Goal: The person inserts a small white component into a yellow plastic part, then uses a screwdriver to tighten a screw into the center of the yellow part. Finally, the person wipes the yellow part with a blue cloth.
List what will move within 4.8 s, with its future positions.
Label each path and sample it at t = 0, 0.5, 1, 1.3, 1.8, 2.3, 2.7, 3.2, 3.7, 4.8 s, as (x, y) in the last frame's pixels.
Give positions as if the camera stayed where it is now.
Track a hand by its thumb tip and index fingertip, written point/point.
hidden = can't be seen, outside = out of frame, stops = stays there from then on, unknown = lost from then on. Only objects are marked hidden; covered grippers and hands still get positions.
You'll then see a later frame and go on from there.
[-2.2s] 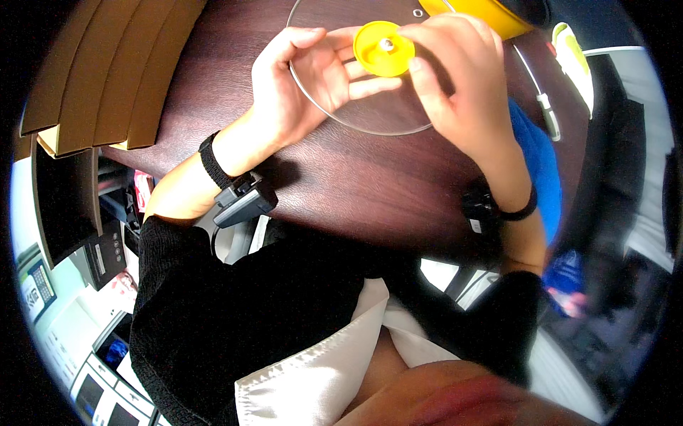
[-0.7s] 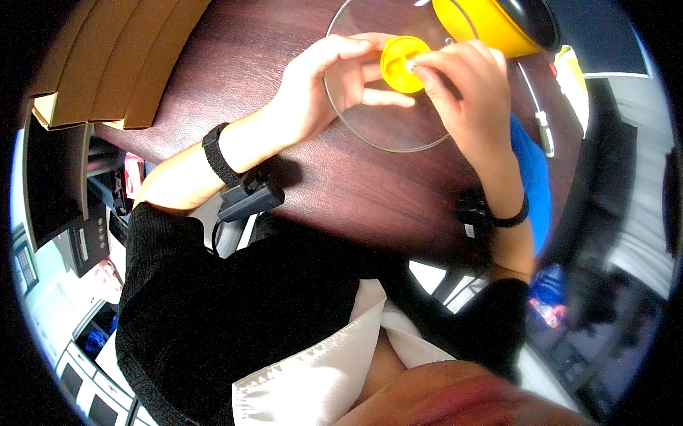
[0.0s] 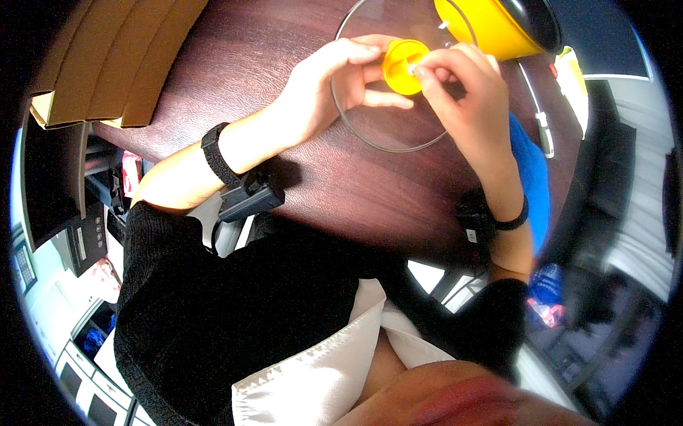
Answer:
glass pot lid with yellow knob: (406, 67) (400, 75) (401, 74) (403, 78) (397, 78) (397, 82) (394, 84) (394, 86) (401, 73) (422, 83)
small screw with white washer: (413, 70) (408, 75) (409, 76) (410, 79) (403, 81) (403, 83) (398, 85) (398, 87) (406, 77) (415, 84)
left hand: (363, 38)/(416, 43) (359, 37)/(409, 55) (366, 48)/(412, 54) (370, 51)/(410, 41) (367, 53)/(404, 44) (364, 52)/(400, 47) (363, 52)/(396, 53) (367, 49)/(394, 56) (371, 37)/(404, 44) (378, 119)/(432, 53)
right hand: (419, 72)/(429, 69) (413, 78)/(424, 78) (417, 80)/(423, 77) (418, 79)/(424, 76) (411, 81)/(417, 78) (409, 83)/(416, 82) (406, 87)/(414, 86) (405, 87)/(412, 88) (411, 79)/(421, 79) (418, 90)/(435, 85)

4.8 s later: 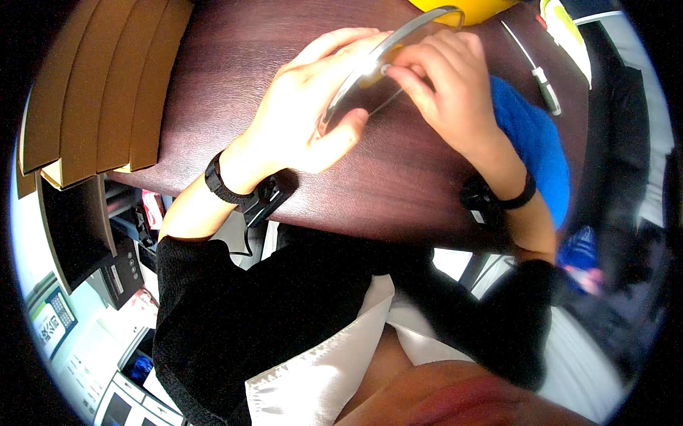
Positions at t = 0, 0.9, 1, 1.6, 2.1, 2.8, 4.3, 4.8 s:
glass pot lid with yellow knob: (386, 68) (383, 62) (383, 62) (368, 58) (365, 60) (364, 66) (368, 66) (377, 70)
small screw with white washer: (385, 70) (384, 64) (384, 64) (373, 58) (373, 63) (374, 66) (375, 68) (383, 71)
left hand: (352, 115)/(386, 35) (348, 101)/(381, 35) (350, 99)/(382, 35) (337, 59)/(362, 25) (326, 44)/(359, 29) (329, 49)/(363, 33) (339, 76)/(363, 33) (353, 112)/(377, 37)
right hand: (390, 75)/(406, 66) (385, 69)/(402, 63) (384, 69)/(401, 63) (376, 61)/(392, 60) (379, 65)/(391, 60) (381, 71)/(390, 66) (379, 74)/(391, 69) (386, 78)/(396, 70)

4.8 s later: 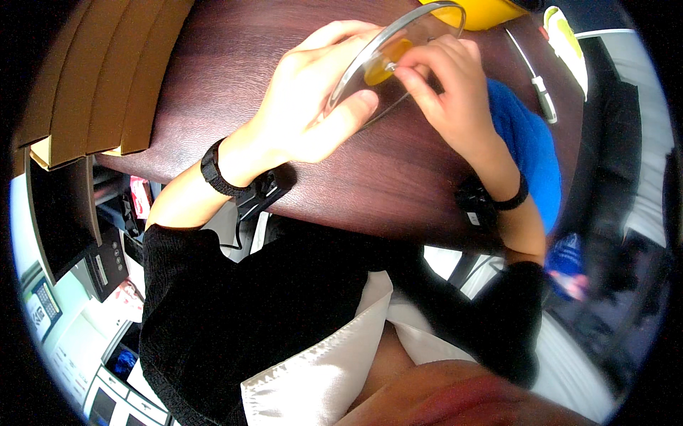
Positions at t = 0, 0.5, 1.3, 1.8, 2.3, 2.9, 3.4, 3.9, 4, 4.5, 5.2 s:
glass pot lid with yellow knob: (391, 64) (389, 64) (376, 61) (372, 65) (372, 62) (374, 51) (378, 56) (380, 59) (380, 59) (377, 60) (373, 58)
small screw with white washer: (392, 67) (388, 67) (380, 62) (379, 65) (374, 59) (377, 49) (382, 54) (385, 58) (386, 58) (382, 58) (378, 56)
gray-handled screwdriver: (536, 78) (536, 78) (536, 78) (536, 78) (536, 78) (551, 81) (513, 108) (496, 99) (495, 99) (493, 90) (500, 88)
left hand: (363, 103)/(392, 32) (358, 102)/(390, 29) (344, 56)/(373, 28) (323, 37)/(367, 31) (306, 28)/(360, 26) (309, 19)/(368, 17) (316, 24)/(373, 20) (318, 28)/(372, 22) (318, 28)/(372, 22) (324, 34)/(374, 21) unknown
right hand: (394, 74)/(405, 67) (392, 73)/(404, 67) (383, 66)/(398, 65) (387, 68)/(397, 67) (519, 54)/(525, 52) (557, 101)/(561, 94) (537, 138)/(545, 109) (516, 125)/(523, 100) (516, 125)/(523, 100) (518, 115)/(522, 93) (526, 110)/(536, 95)

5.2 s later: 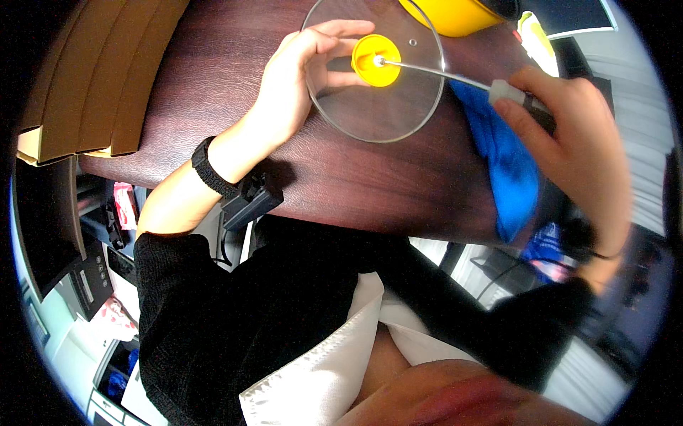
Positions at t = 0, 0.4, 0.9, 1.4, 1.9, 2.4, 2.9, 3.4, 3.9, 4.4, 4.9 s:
gray-handled screwdriver: (482, 86) (472, 93) (465, 105) (481, 90) (472, 91) (475, 95) (474, 94) (476, 97) (473, 97) (467, 93) (479, 94)
right hand: (506, 104)/(514, 92) (492, 104)/(507, 108) (482, 92)/(481, 139) (500, 112)/(509, 105) (496, 114)/(502, 102) (497, 115)/(503, 106) (503, 117)/(510, 108) (504, 120)/(514, 115) (501, 118)/(512, 113) (494, 115)/(503, 102) (510, 120)/(515, 101)

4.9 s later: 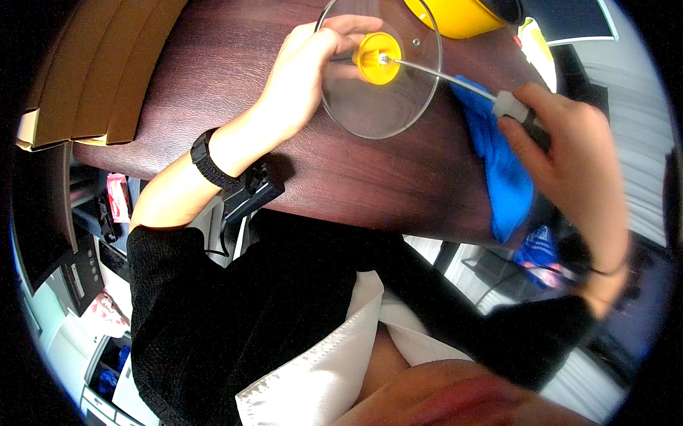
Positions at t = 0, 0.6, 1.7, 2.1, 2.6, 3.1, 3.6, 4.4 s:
gray-handled screwdriver: (487, 95) (484, 91) (485, 103) (475, 104) (478, 104) (462, 124) (478, 105) (471, 110)
right hand: (513, 123)/(518, 104) (518, 118)/(519, 88) (503, 130)/(515, 120) (497, 131)/(506, 119) (499, 132)/(508, 120) (471, 124)/(471, 166) (493, 135)/(499, 127) (491, 136)/(502, 128)

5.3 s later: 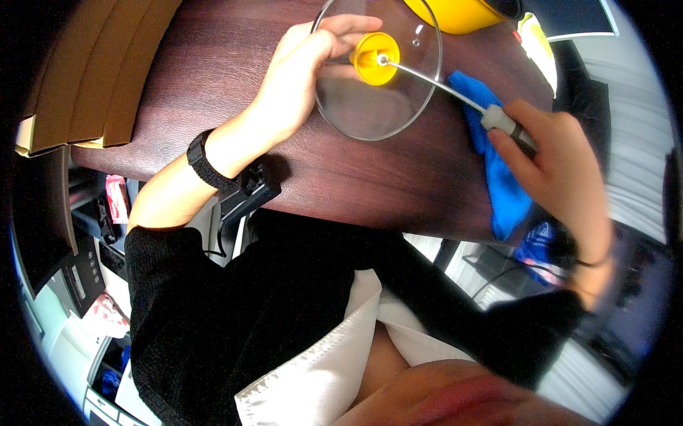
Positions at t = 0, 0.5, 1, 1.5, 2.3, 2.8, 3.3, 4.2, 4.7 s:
glass pot lid with yellow knob: (377, 60) (367, 54) (370, 53) (371, 55) (371, 55) (363, 51) stops
small screw with white washer: (382, 60) (373, 54) (375, 52) (377, 54) (376, 55) (367, 49) (369, 55) (368, 50) (371, 49)
gray-handled screwdriver: (477, 108) (447, 124) (467, 111) (465, 103) (465, 107) (443, 119) (455, 113) (442, 118) (454, 116)
left hand: (338, 39)/(378, 26) (333, 40)/(366, 21) (331, 35)/(367, 20) (334, 37)/(371, 20) (332, 37)/(370, 21) (327, 35)/(362, 15) (332, 35)/(365, 23) (328, 35)/(362, 18) (330, 28)/(364, 18)
right hand: (496, 133)/(506, 125) (459, 131)/(459, 167) (478, 139)/(491, 137) (479, 131)/(490, 128) (480, 136)/(490, 131) (453, 130)/(454, 157) (465, 140)/(475, 136) (450, 130)/(452, 161) (462, 142)/(470, 134)

